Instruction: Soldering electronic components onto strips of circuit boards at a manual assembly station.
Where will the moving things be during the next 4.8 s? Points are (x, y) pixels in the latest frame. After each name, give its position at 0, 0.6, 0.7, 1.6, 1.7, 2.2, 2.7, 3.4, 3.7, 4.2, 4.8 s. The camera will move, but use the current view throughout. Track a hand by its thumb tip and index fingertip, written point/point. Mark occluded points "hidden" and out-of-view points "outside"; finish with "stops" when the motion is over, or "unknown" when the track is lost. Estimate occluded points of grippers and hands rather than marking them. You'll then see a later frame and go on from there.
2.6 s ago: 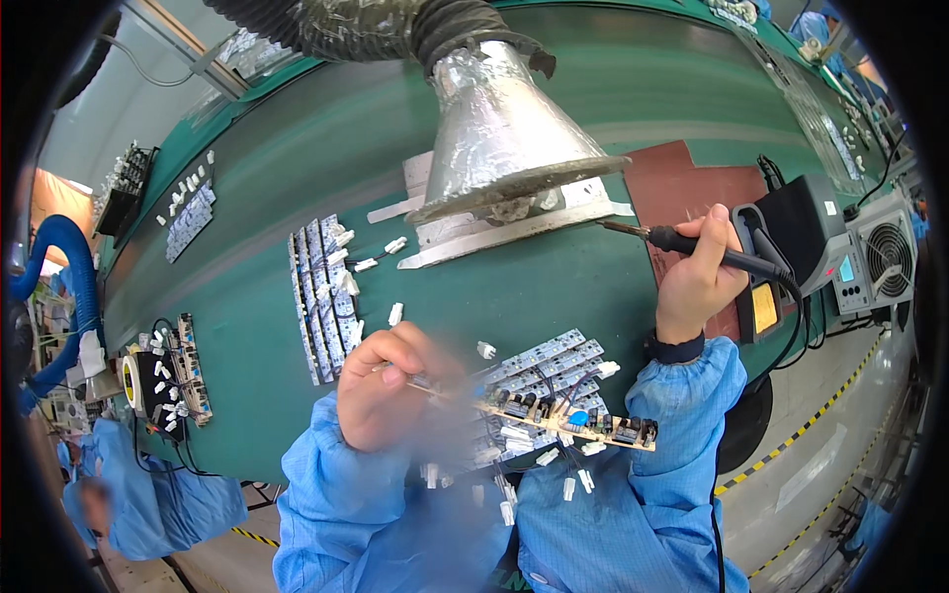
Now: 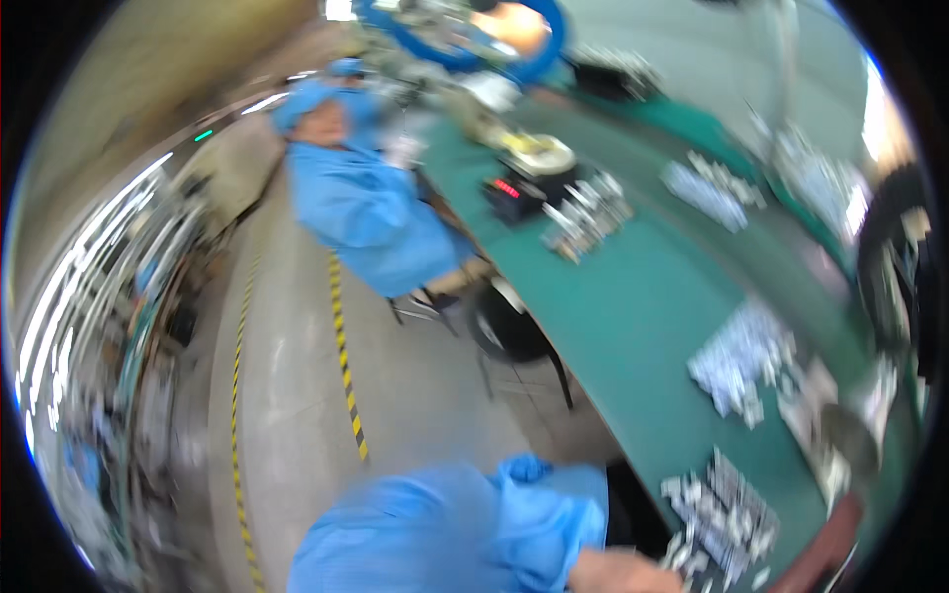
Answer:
single circuit board strip with wire connectors: hidden outside outside outside (741, 588) outside outside outside stops
left hand: outside outside outside outside/(705, 582) outside/(715, 558) outside outside outside outside outside outside

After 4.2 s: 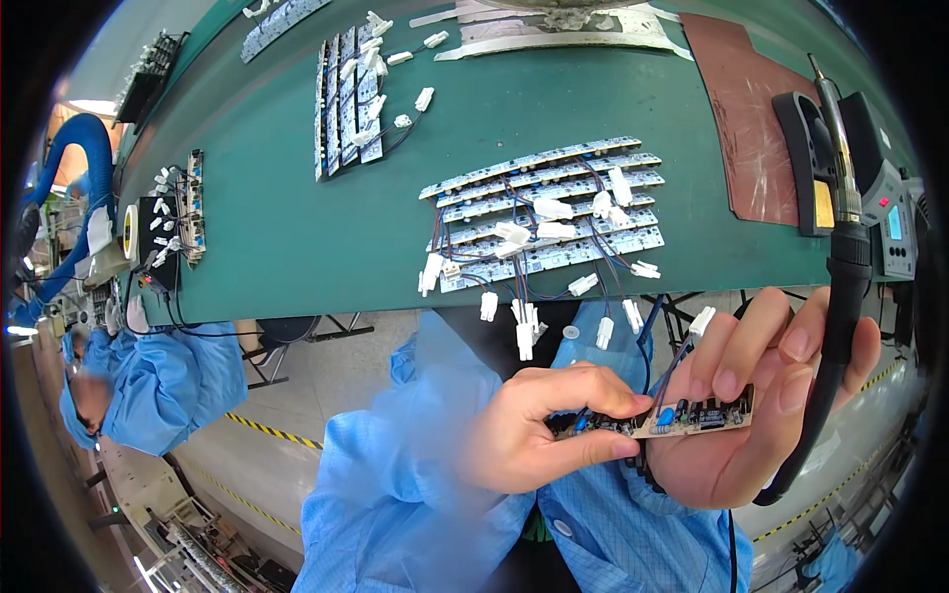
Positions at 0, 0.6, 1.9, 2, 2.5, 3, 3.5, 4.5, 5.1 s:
black-handled soldering iron: (850, 246) (858, 247) (869, 268) (862, 260) (774, 224) (762, 234) (762, 236) (756, 230) (761, 221)
single circuit board strip with wire connectors: (648, 421) (639, 415) (553, 422) (353, 357) (290, 96) (244, 48) (244, 48) (298, 86) hidden
batch of circuit board strips with white connectors: (348, 102) (348, 102) (348, 102) (348, 102) (348, 102) (348, 102) (348, 102) (328, 76) (249, 47)
left hand: (624, 451)/(635, 410) (604, 462)/(628, 374) (548, 440)/(574, 388) (408, 386)/(433, 335) (298, 115)/(292, 105) (300, 119)/(299, 86) (572, 299)/(347, 73) (384, 140)/(369, 97) (278, 60)/(271, 47)
right hand: (800, 392)/(871, 289) (806, 347)/(868, 285) (842, 362)/(873, 301) (847, 350)/(872, 293) (773, 260)/(777, 234) (744, 268)/(756, 251) (743, 267)/(758, 251) (736, 261)/(751, 245) (743, 248)/(762, 240)

